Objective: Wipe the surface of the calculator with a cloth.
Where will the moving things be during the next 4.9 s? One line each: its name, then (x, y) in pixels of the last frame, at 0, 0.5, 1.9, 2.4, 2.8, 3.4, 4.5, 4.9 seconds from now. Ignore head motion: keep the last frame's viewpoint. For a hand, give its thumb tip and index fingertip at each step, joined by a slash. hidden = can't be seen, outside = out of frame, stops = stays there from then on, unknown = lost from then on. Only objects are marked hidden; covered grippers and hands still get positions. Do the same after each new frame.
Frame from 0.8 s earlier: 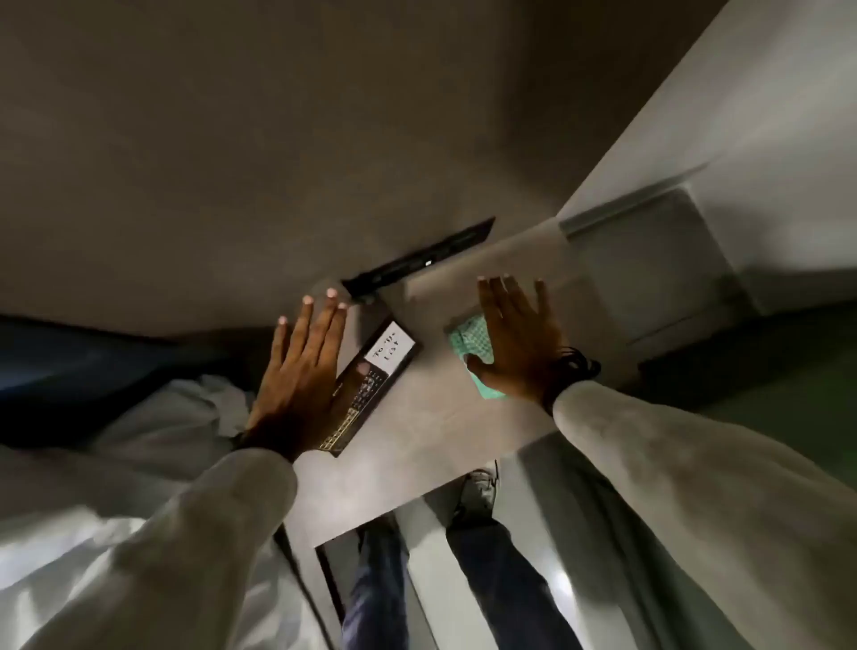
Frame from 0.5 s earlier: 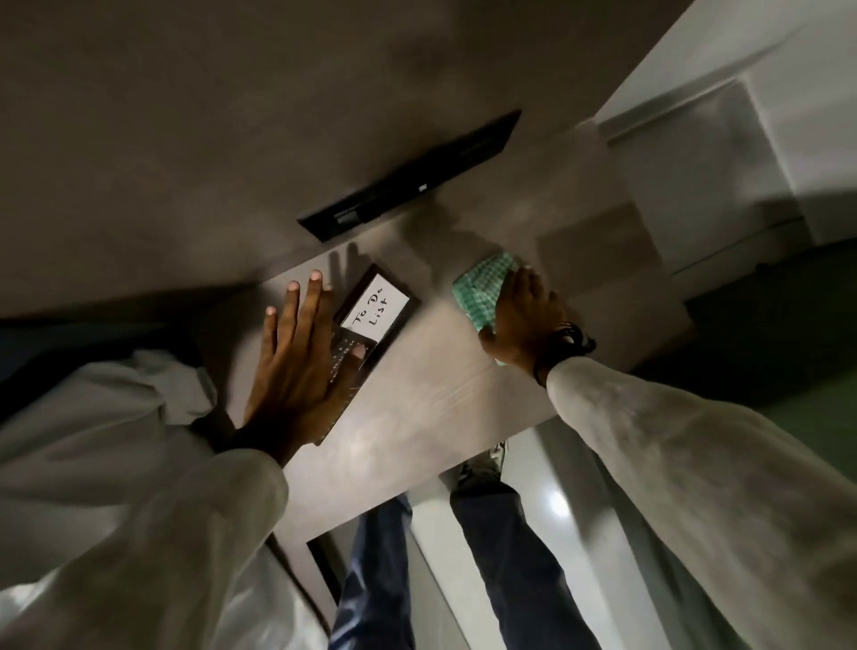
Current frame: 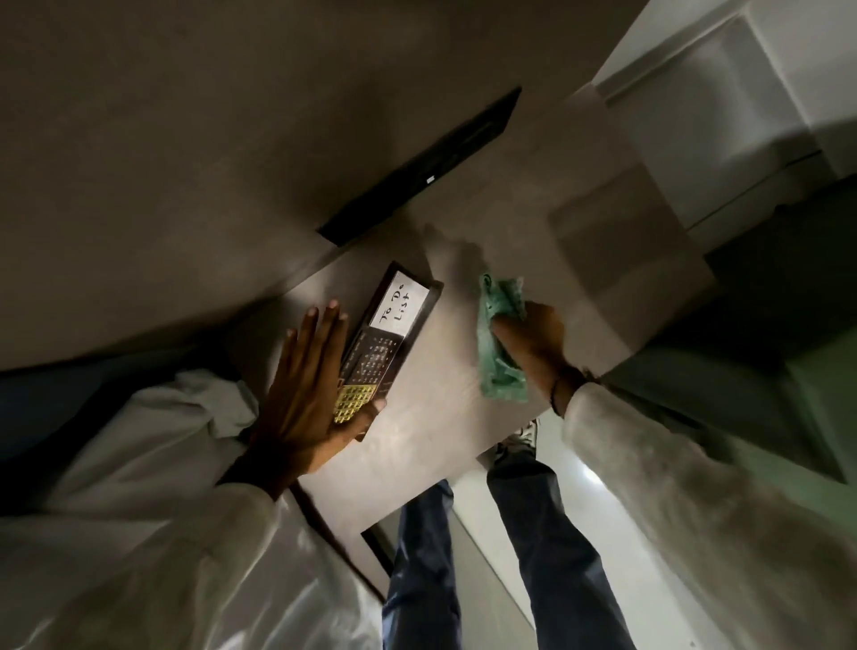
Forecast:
dark calculator-like calendar with To Do List note: (379, 350) (360, 358) (357, 350) (358, 343) (362, 344) (362, 340) (354, 332) (357, 332)
green checkered cloth: (502, 338) (386, 374) (376, 375) (372, 361) (389, 361) (388, 350) (377, 338) (388, 342)
left hand: (381, 404)/(334, 316) (362, 436)/(326, 326) (366, 436)/(320, 334) (374, 433)/(321, 329) (375, 429)/(323, 323) (377, 425)/(323, 321) (384, 411)/(323, 314) (382, 412)/(321, 316)
right hand: (495, 328)/(494, 329) (374, 382)/(391, 355) (366, 379)/(376, 367) (365, 357)/(371, 360) (386, 355)/(387, 363) (388, 343)/(394, 334) (377, 334)/(382, 337) (392, 337)/(395, 331)

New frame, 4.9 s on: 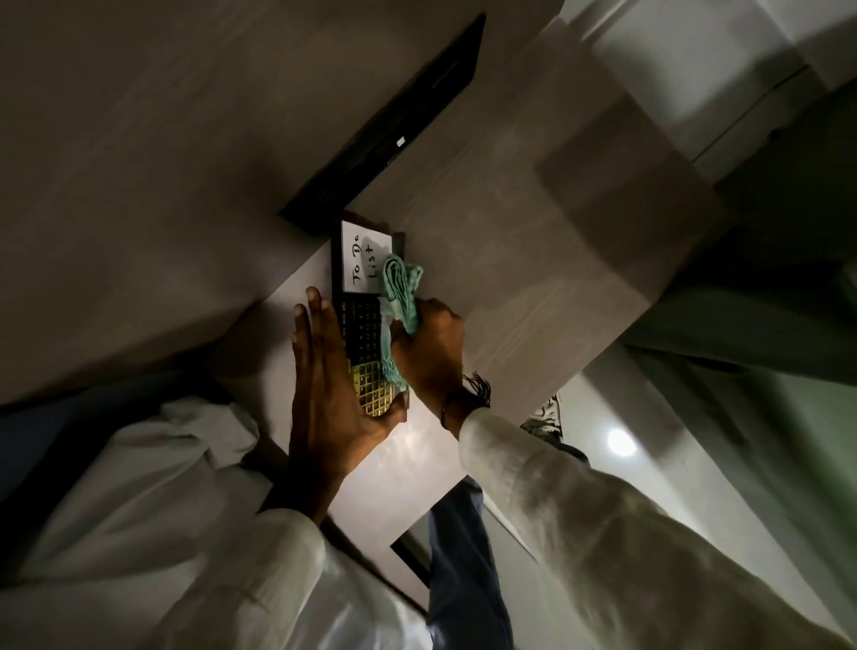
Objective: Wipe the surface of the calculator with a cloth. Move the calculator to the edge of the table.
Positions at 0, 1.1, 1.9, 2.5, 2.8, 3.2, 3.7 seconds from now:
dark calculator-like calendar with To Do List note: (364, 319) (357, 318) (373, 316) (354, 328) (369, 333) (346, 326) (335, 323)
green checkered cloth: (398, 318) (379, 316) (492, 187) (474, 266) stops
left hand: (409, 394)/(322, 308) (414, 395)/(321, 307) (406, 384)/(318, 298) (280, 405)/(267, 432) (274, 413)/(328, 395) (200, 384)/(245, 363) (200, 371)/(238, 357)
right hand: (401, 316)/(403, 310) (380, 316)/(382, 307) (521, 215)/(502, 166) (316, 191)/(342, 211) (355, 204)/(396, 262) (396, 215)/(397, 235) (385, 219)/(386, 247)

